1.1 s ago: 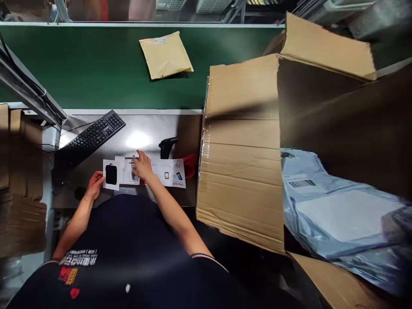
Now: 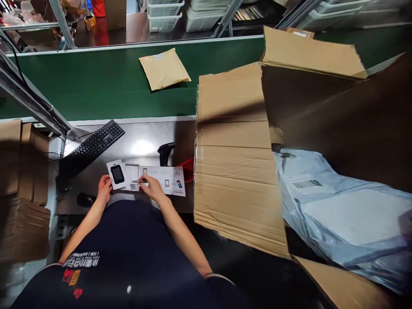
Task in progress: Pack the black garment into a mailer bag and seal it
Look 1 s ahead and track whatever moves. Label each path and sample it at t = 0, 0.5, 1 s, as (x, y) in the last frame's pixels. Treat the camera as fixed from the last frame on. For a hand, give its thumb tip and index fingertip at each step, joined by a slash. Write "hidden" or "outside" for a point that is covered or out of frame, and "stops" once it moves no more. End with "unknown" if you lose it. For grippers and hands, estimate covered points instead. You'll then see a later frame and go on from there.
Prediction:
white tray with black device: (117, 174) (113, 169) (104, 172)
small printed leaflet: (138, 181) (154, 194) (134, 198)
left hand: (113, 179)/(110, 178) (109, 170)/(106, 170) (107, 174)/(102, 170)
right hand: (140, 183)/(139, 182) (162, 192)/(161, 189) (134, 189)/(137, 185)

